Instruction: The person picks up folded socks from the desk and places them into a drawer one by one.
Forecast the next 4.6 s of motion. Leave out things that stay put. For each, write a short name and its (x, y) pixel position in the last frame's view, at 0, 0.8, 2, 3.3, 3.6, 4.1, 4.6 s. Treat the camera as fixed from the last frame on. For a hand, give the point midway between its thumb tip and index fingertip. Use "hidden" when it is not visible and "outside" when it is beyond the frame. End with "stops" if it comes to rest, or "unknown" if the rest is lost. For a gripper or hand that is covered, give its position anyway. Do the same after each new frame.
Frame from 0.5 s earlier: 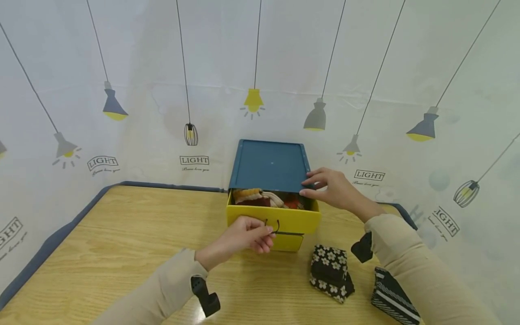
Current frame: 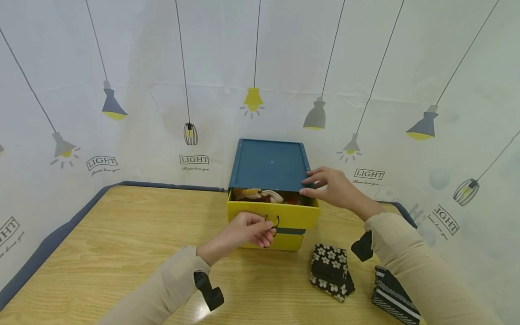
yellow drawer with black loop handle: (273, 214) (273, 205) stops
blue drawer with black loop handle: (284, 231) (284, 231) (284, 231) (284, 231) (284, 231) (268, 223) (268, 244)
left hand: (273, 226) (274, 216) (266, 207) (248, 183) stops
right hand: (301, 187) (301, 187) (302, 188) (310, 208) (279, 228) (272, 228) (273, 256)

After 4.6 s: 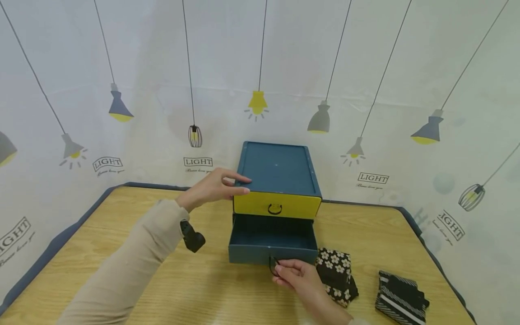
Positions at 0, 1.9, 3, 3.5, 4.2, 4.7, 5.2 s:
blue drawer with black loop handle: (273, 247) (270, 271) stops
dark folded socks with white flowers: (336, 274) (336, 274) (336, 274) (337, 276) (338, 273) (341, 256) (332, 233)
right hand: (276, 259) (303, 317) (330, 251) (330, 252) (332, 247) (344, 232) (339, 209)

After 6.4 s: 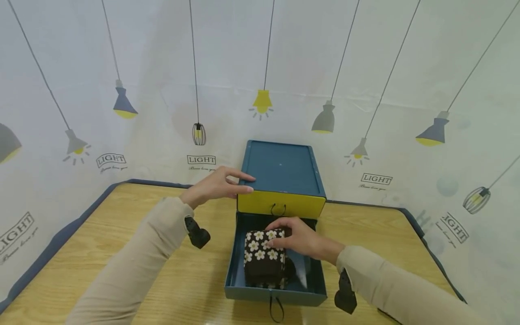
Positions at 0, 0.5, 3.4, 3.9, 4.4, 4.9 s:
blue drawer with black loop handle: (276, 289) (276, 289) (276, 284) (276, 257) (277, 233) (277, 224)
dark folded socks with white flowers: (266, 257) (264, 258) (266, 243) (266, 243) hidden hidden
right hand: (266, 233) (265, 231) (272, 301) (274, 271) (276, 243) (278, 230)

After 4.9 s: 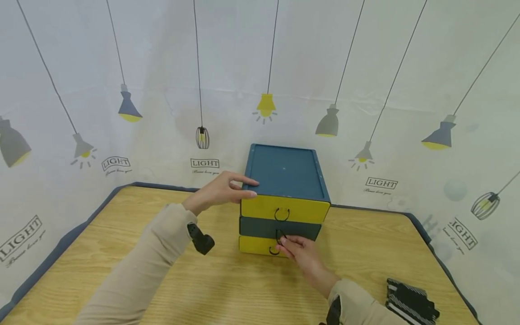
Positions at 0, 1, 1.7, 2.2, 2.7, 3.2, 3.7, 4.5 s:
yellow drawer with black loop handle: (271, 246) (275, 247) (275, 250) (275, 268) (274, 280) stops
right hand: (282, 234) (277, 247) (273, 253) (271, 287) (272, 312) (272, 319) (301, 322) (399, 263)

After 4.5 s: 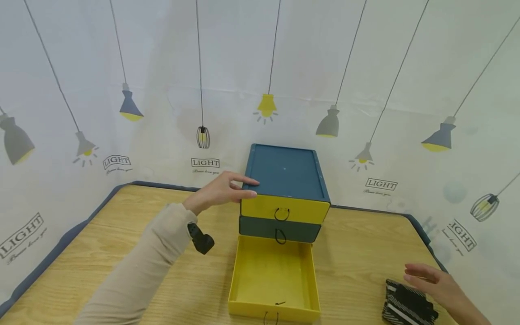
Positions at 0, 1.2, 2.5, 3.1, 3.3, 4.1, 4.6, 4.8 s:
black and white striped folded socks: (409, 304) (408, 303) (407, 304) (406, 305) (406, 305) (400, 308) (396, 306) (389, 299)
right hand: (398, 264) (400, 284) (402, 283) (400, 285) (400, 287) (397, 290) (392, 285) (386, 273)

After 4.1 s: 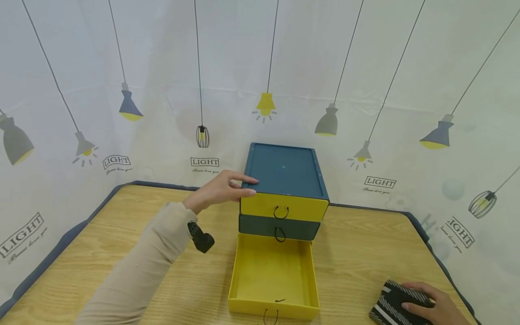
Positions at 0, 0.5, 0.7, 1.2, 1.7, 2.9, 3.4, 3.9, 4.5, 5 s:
black and white striped folded socks: (399, 305) (395, 302) (388, 295) (352, 272) (304, 270) (273, 274) stops
right hand: (396, 287) (391, 282) (385, 270) (354, 245) (304, 242) (268, 252) (268, 251) (278, 247) (284, 284) (281, 323)

